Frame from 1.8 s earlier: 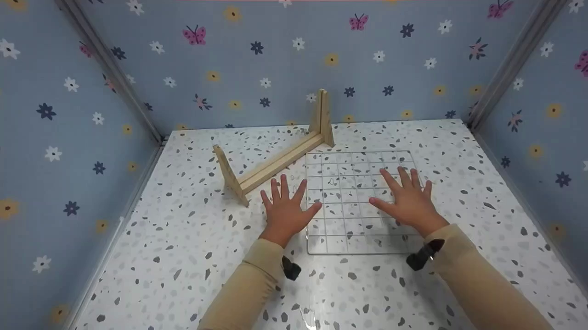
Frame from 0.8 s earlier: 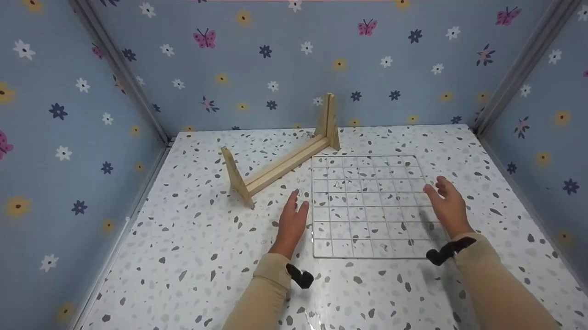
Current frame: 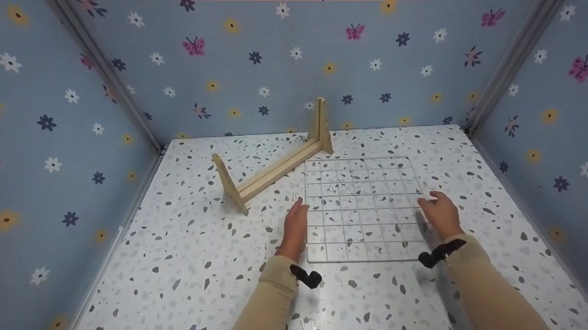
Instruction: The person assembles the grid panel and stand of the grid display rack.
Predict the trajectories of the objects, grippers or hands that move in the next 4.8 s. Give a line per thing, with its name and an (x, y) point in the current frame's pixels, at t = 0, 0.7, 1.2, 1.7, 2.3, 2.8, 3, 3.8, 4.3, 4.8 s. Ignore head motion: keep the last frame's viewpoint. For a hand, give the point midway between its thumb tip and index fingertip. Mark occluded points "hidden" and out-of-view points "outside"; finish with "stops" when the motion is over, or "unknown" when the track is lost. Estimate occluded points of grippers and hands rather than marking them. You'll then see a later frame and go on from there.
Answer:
white wire grid panel: (363, 203) (366, 205) (368, 205) (367, 205) (365, 196) (362, 184) (363, 181) stops
left hand: (296, 196) (296, 196) (296, 194) (294, 191) (300, 189) (296, 180) (295, 177) stops
right hand: (419, 191) (428, 197) (424, 198) (428, 192) (423, 186) (418, 175) (419, 171) (416, 171) stops

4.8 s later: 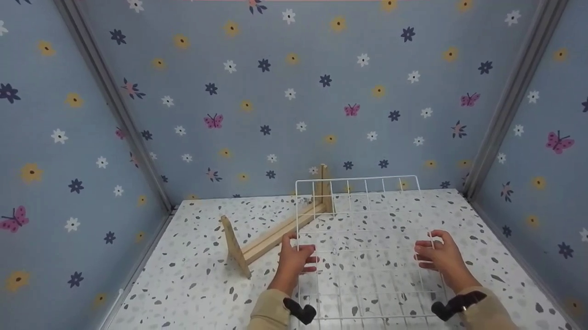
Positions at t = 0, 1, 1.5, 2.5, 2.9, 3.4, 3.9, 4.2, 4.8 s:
white wire grid panel: (364, 241) (360, 237) (360, 236) (367, 223) (365, 220) (368, 220) stops
left hand: (300, 236) (297, 233) (296, 229) (302, 217) (301, 215) (303, 213) stops
right hand: (415, 235) (411, 228) (411, 224) (417, 213) (417, 209) stops

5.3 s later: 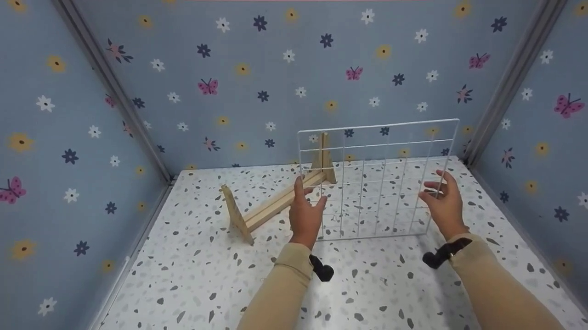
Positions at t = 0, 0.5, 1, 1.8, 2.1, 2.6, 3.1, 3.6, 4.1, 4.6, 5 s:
white wire grid panel: (375, 187) (375, 188) (375, 188) (373, 188) (373, 188) (372, 187) (372, 187) (373, 186) (376, 184) (381, 183) (387, 183)
left hand: (308, 180) (307, 183) (308, 183) (307, 183) (307, 183) (307, 182) (307, 183) (308, 184) (307, 184) (287, 177) (261, 165)
right hand: (421, 176) (422, 178) (429, 181) (387, 183) (373, 183) (363, 180) (360, 180) (363, 179) (368, 176) (372, 175) (378, 174)

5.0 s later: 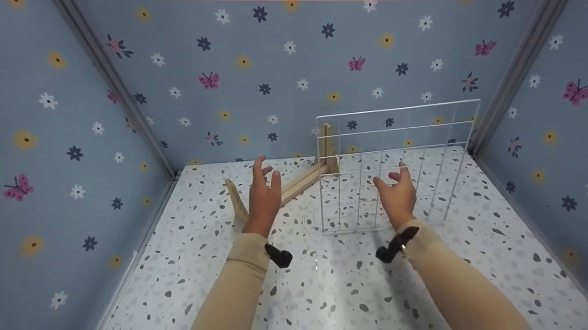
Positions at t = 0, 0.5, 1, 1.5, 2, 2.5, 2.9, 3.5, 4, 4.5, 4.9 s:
white wire grid panel: (391, 174) (397, 172) (401, 168) (402, 167) (402, 168) (403, 167) (405, 164) (412, 153) (415, 139) (417, 119) (418, 107)
wooden rack stand: (288, 193) (288, 193) (288, 193) (286, 195) (288, 195) (296, 196) (315, 198) (335, 204) (345, 208) (352, 212) (355, 213)
left hand: (264, 159) (228, 150) (218, 163) (224, 174) (224, 175) (233, 174) (249, 173) (268, 171) (276, 171) (284, 170) (287, 169)
right hand: (382, 165) (387, 163) (392, 160) (393, 160) (393, 160) (393, 160) (395, 156) (401, 147) (403, 132) (403, 113) (403, 104)

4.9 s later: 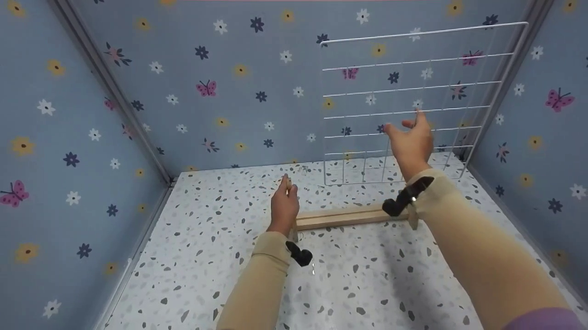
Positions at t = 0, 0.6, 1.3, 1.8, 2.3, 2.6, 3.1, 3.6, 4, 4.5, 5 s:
white wire grid panel: (410, 114) (404, 99) (386, 98) (377, 101) (370, 107) (369, 108) (370, 109) (369, 111) (366, 118) (366, 123) (366, 124)
right hand: (395, 111) (389, 97) (375, 97) (365, 99) (358, 104) (358, 105) (359, 105) (356, 108) (355, 115) (354, 119) (354, 121)

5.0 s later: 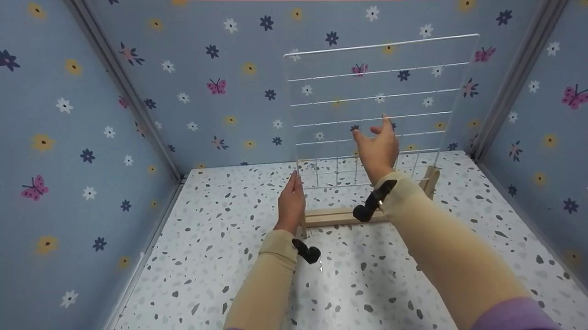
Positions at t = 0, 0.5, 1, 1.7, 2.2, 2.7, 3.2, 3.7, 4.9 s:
white wire grid panel: (375, 122) (373, 124) (373, 125) (376, 130) (374, 134) (376, 137) stops
right hand: (363, 119) (362, 121) (362, 121) (363, 126) (363, 130) (365, 132) (365, 132) (363, 134) (361, 135)

